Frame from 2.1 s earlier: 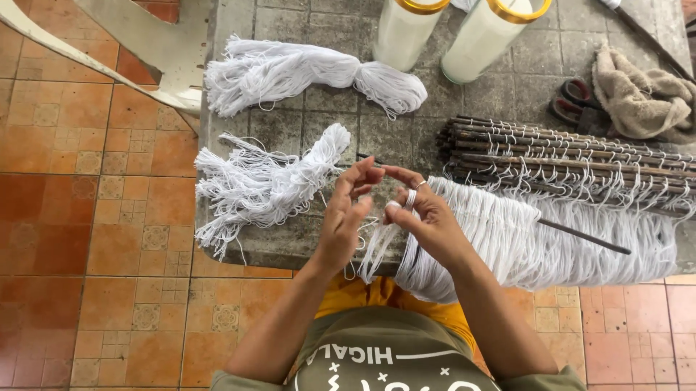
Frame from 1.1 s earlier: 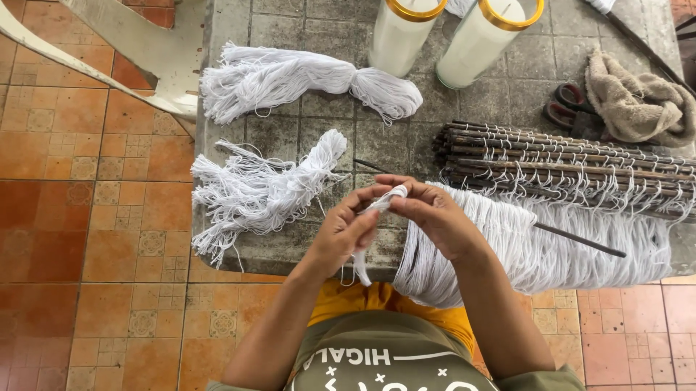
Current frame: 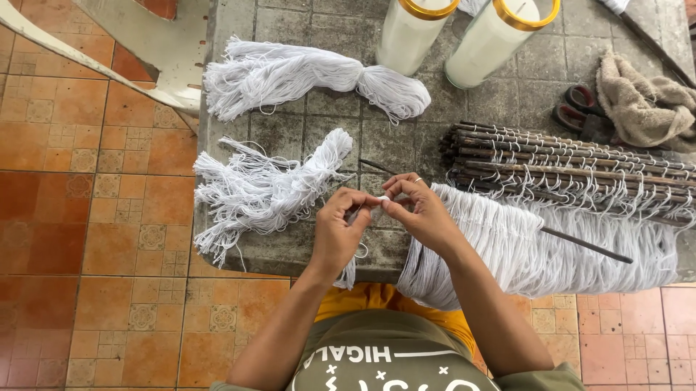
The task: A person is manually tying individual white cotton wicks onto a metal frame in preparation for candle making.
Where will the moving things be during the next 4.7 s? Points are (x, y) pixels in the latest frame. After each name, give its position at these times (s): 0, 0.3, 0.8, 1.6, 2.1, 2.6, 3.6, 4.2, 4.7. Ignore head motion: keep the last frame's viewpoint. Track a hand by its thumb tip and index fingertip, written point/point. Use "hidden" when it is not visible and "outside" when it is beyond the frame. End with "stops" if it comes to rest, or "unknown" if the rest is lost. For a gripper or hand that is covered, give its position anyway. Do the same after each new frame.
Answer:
tangled bundle of white wicks: (272, 189) (272, 189) (272, 189) (272, 189) (272, 189) (272, 189) (280, 202) (274, 195) (260, 183)
small bunch of white wicks: (357, 226) (360, 221) (352, 222) (382, 226) (413, 221) (419, 247) hidden hidden hidden
white wick strand: hidden hidden hidden hidden hidden hidden hidden (405, 235) (432, 208)
left hand: (371, 206)/(377, 206) (375, 197)/(381, 192) (361, 187)/(354, 182) (408, 202)/(400, 189) (424, 201)/(424, 196) (407, 336)/(384, 328) (346, 199)/(345, 178) (331, 194)/(352, 182) (407, 225)/(432, 202)
right hand: (381, 207)/(386, 206) (373, 203)/(380, 203) (406, 181)/(414, 165) (406, 207)/(402, 178) (449, 210)/(450, 192) (459, 190)/(462, 181) (380, 220)/(385, 195) (499, 281)/(506, 278) (443, 207)/(441, 208)

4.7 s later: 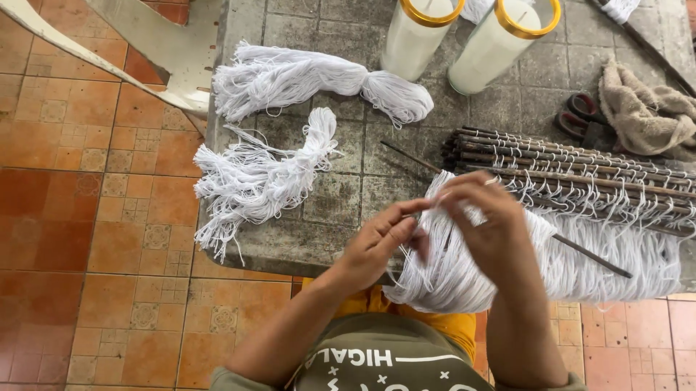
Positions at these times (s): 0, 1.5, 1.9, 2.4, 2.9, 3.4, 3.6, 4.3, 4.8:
white wick strand: (431, 206) (358, 205) (365, 219) (366, 214) (365, 215) (365, 219) (371, 203) (379, 213) (384, 216)
left hand: (406, 222)/(431, 201) (344, 245)/(330, 241) (345, 231)/(337, 235) (361, 222)/(361, 220) (345, 207)/(360, 202) (362, 217)/(361, 217) (363, 218)/(362, 197) (382, 225)/(381, 222) (384, 228)/(383, 226)
right hand: (442, 206)/(440, 207) (376, 204)/(385, 203) (348, 236)/(345, 231) (363, 225)/(357, 230) (364, 224)/(360, 232) (363, 230)/(361, 234) (369, 218)/(365, 220) (385, 207)/(372, 210) (389, 205)/(378, 208)

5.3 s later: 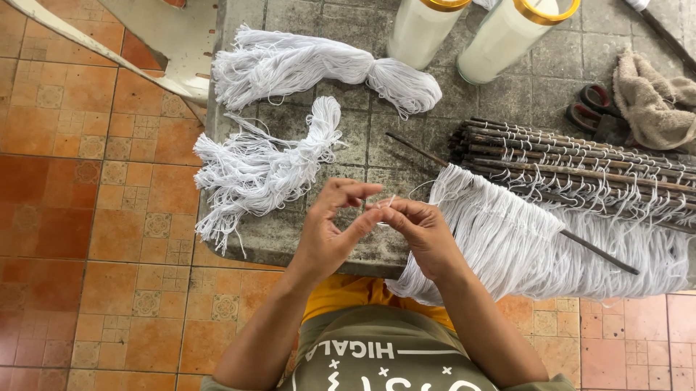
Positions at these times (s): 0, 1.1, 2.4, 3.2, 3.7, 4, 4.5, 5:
white wick strand: (381, 204) (378, 209) (361, 215) (368, 226) (384, 208) (392, 194) (392, 221) (410, 199)
left hand: (382, 215)/(378, 192) (380, 224)/(376, 202) (304, 192)/(306, 196) (375, 223)/(371, 217) (323, 196)/(345, 187) (375, 225)/(364, 233) (353, 181)/(352, 180) (415, 202)/(409, 199)
right hand: (382, 208)/(375, 212) (384, 213)/(375, 217) (413, 237)/(403, 227) (377, 237)/(378, 229) (415, 189)/(415, 188) (434, 181)/(436, 180) (455, 178)/(451, 178) (421, 187)/(417, 187)

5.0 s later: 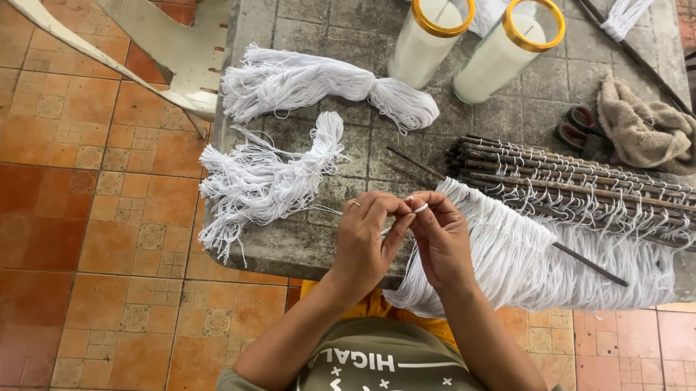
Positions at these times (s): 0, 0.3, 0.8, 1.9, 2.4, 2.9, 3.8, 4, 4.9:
tangled bundle of white wicks: (272, 184) (272, 184) (272, 184) (272, 184) (272, 184) (272, 184) (272, 184) (272, 184) (276, 201)
white wick strand: (407, 213) (400, 213) (405, 213) (393, 228) (387, 230) (388, 233) (428, 226) (384, 232) (384, 232)
left hand: (412, 215)/(406, 213) (393, 211)/(391, 213) (402, 212)/(402, 212) (371, 211)/(366, 206) (380, 227)/(380, 219) (395, 217)/(399, 203) (287, 191)/(295, 190) (329, 174)/(324, 145) (336, 204)/(349, 186)
right hand: (418, 202)/(414, 202) (407, 212)/(404, 215) (413, 208)/(405, 215) (406, 219)/(401, 229) (393, 231)/(392, 234) (417, 226)/(403, 259) (634, 223)/(614, 226) (437, 216)/(414, 221) (475, 216)/(476, 215)

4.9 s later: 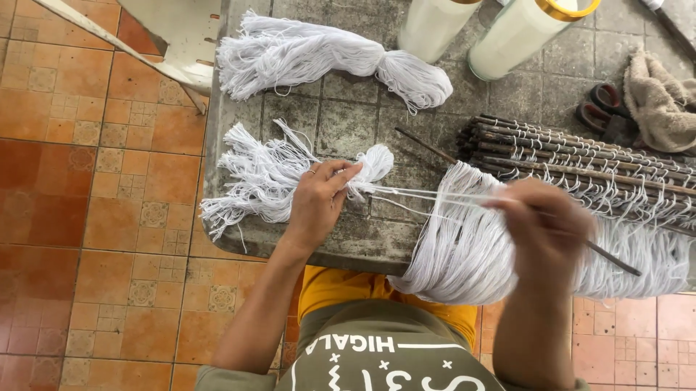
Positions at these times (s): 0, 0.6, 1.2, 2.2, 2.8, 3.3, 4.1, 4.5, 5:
tangled bundle of white wicks: (285, 182) (287, 168) stops
white wick strand: (430, 195) (445, 221) (496, 210) (390, 205) (373, 201) (386, 208) (402, 209) (401, 207) (396, 214)
left hand: (347, 186)/(362, 168) (443, 227)/(460, 191) (369, 214)/(379, 224) (370, 207)/(362, 207) (350, 201)/(344, 202) (374, 210)/(363, 211) (377, 206)/(375, 209) (373, 208)/(370, 209) (392, 217)/(383, 221)
right hand: (501, 204)/(502, 203) (449, 217)/(454, 190) (667, 190)/(660, 195) (406, 224)/(409, 211) (385, 211)/(395, 208) (374, 216)/(372, 199) (419, 224)/(432, 216) (418, 209)/(422, 205) (404, 208)/(405, 203)

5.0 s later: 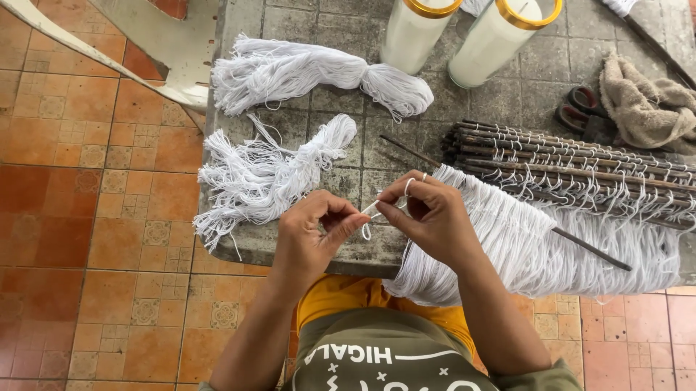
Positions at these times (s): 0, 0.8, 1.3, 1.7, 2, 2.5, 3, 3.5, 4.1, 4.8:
white wick strand: (371, 214) (379, 228) (380, 217) (404, 217) (406, 209) (400, 212) (401, 224) (400, 226) (396, 219) (418, 215)
left hand: (365, 217)/(357, 221) (377, 220)/(383, 215) (413, 256)/(406, 266) (400, 210)/(396, 213) (405, 211)/(405, 208) (392, 210)/(389, 207) (393, 204)/(391, 208) (392, 206)/(389, 214) (390, 223)/(385, 231) (413, 207)/(408, 207)
right hand: (379, 209)/(379, 204) (390, 243)/(392, 233) (412, 205)/(415, 205) (401, 222)/(405, 218) (412, 208)/(407, 213) (414, 203)/(406, 215) (397, 217)/(388, 203) (392, 218)/(388, 213) (396, 194)/(401, 195) (451, 175)/(414, 172)

